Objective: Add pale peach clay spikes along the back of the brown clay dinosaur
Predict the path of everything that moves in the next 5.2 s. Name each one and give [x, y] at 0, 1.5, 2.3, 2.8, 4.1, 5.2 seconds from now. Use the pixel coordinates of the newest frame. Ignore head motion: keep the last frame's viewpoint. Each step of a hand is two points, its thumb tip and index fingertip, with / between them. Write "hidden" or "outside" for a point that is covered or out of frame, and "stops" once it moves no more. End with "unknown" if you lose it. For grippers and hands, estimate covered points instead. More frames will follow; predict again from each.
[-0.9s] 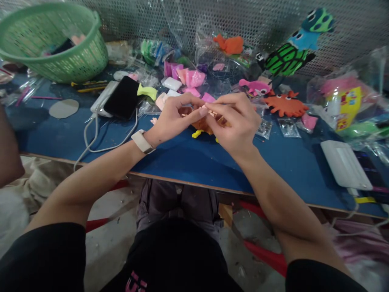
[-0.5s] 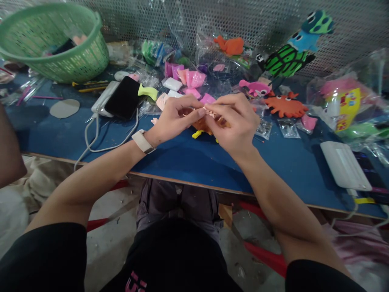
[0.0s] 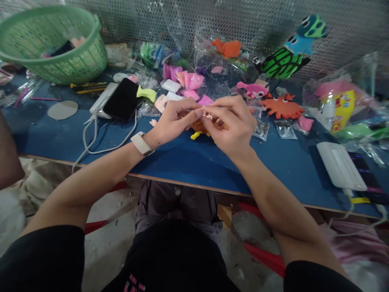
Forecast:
small pale peach clay piece: [204, 113] [202, 111] [202, 113] [201, 114] [201, 111] [199, 102]
left hand: [209, 113]/[204, 118] [212, 119]/[204, 119] [212, 121]/[203, 120] [211, 125]/[199, 122] [209, 117]/[204, 122] [205, 108]/[204, 100]

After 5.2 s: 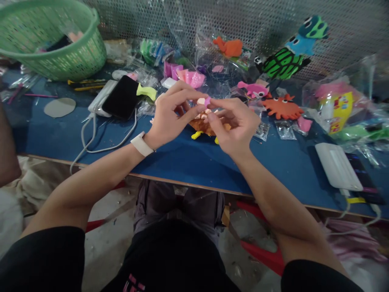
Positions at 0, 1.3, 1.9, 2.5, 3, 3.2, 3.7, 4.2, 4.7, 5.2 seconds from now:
small pale peach clay piece: [201, 101] [209, 107] [209, 107] [208, 110] [206, 110] [206, 111] [205, 112] [210, 104] [207, 105] [209, 108]
left hand: [208, 107]/[206, 100] [211, 109]/[210, 108] [211, 115]/[208, 110] [212, 111]/[210, 116] [211, 115]/[210, 116] [211, 119]/[206, 117] [210, 116]/[206, 119] [207, 111]/[209, 103] [205, 106]/[206, 104] [208, 110]/[210, 107]
right hand: [210, 114]/[209, 103] [213, 111]/[210, 107] [210, 112]/[209, 107] [209, 113]/[208, 108] [209, 115]/[207, 108] [208, 116]/[205, 107] [209, 116]/[205, 109] [211, 108]/[210, 101] [207, 112]/[205, 103] [209, 111]/[209, 108]

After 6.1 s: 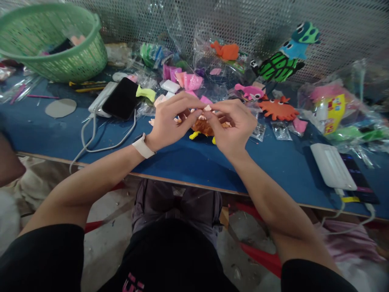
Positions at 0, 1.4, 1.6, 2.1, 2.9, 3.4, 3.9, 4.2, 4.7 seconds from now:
left hand: [201, 111]/[209, 109] [203, 106]/[205, 106] [208, 114]/[205, 112] [209, 119]/[205, 115] [207, 118]/[206, 115] [206, 110]/[207, 113] [205, 110]/[206, 109] [208, 116]/[208, 113] [207, 113]/[204, 112]

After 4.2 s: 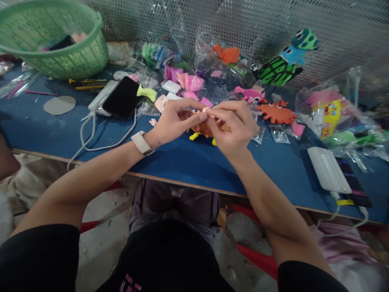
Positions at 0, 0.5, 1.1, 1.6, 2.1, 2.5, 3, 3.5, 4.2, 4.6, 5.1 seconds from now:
left hand: [210, 117]/[209, 115] [208, 114]/[205, 113] [209, 116]/[205, 116] [209, 118]/[204, 116] [201, 101]/[207, 109] [206, 111]/[208, 111] [205, 109]/[204, 109] [208, 119]/[206, 116] [209, 116]/[205, 116] stops

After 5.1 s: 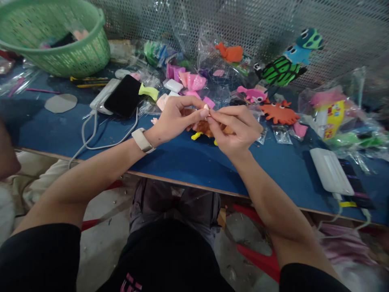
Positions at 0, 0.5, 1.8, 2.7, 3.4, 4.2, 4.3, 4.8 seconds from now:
small pale peach clay piece: [206, 107] [212, 114] [210, 121] stops
left hand: [210, 114]/[208, 116] [214, 120]/[213, 115] [214, 125]/[211, 128] [212, 124]/[208, 126] [213, 124]/[209, 128] [216, 131]/[209, 130] stops
right hand: [209, 118]/[208, 112] [219, 117]/[209, 107] [211, 127]/[207, 121] [213, 126]/[213, 119] [216, 121]/[209, 121] [211, 126]/[207, 122] [212, 126]/[208, 121] [210, 127]/[209, 119]

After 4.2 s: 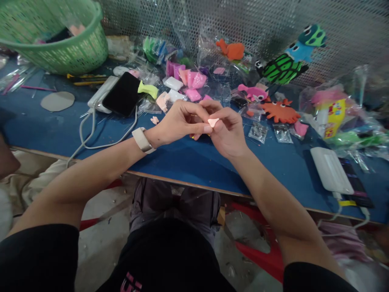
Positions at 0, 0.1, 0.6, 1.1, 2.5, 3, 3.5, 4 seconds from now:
small pale peach clay piece: [213, 122] [214, 122] [213, 121] [213, 119] [231, 123] [232, 126] [240, 121] [222, 127]
left hand: [217, 130]/[210, 129] [218, 130]/[210, 130] [217, 130]/[212, 127] [216, 122]/[210, 126] [198, 119]/[200, 114] [199, 119]/[200, 113] [202, 117]/[202, 110] [210, 124]/[215, 119]
right hand: [213, 125]/[208, 121] [214, 125]/[209, 120] [212, 126]/[210, 117] [206, 125]/[208, 115] [229, 123]/[227, 122] [232, 132]/[230, 123] [237, 124]/[237, 121] [219, 132]/[223, 112]

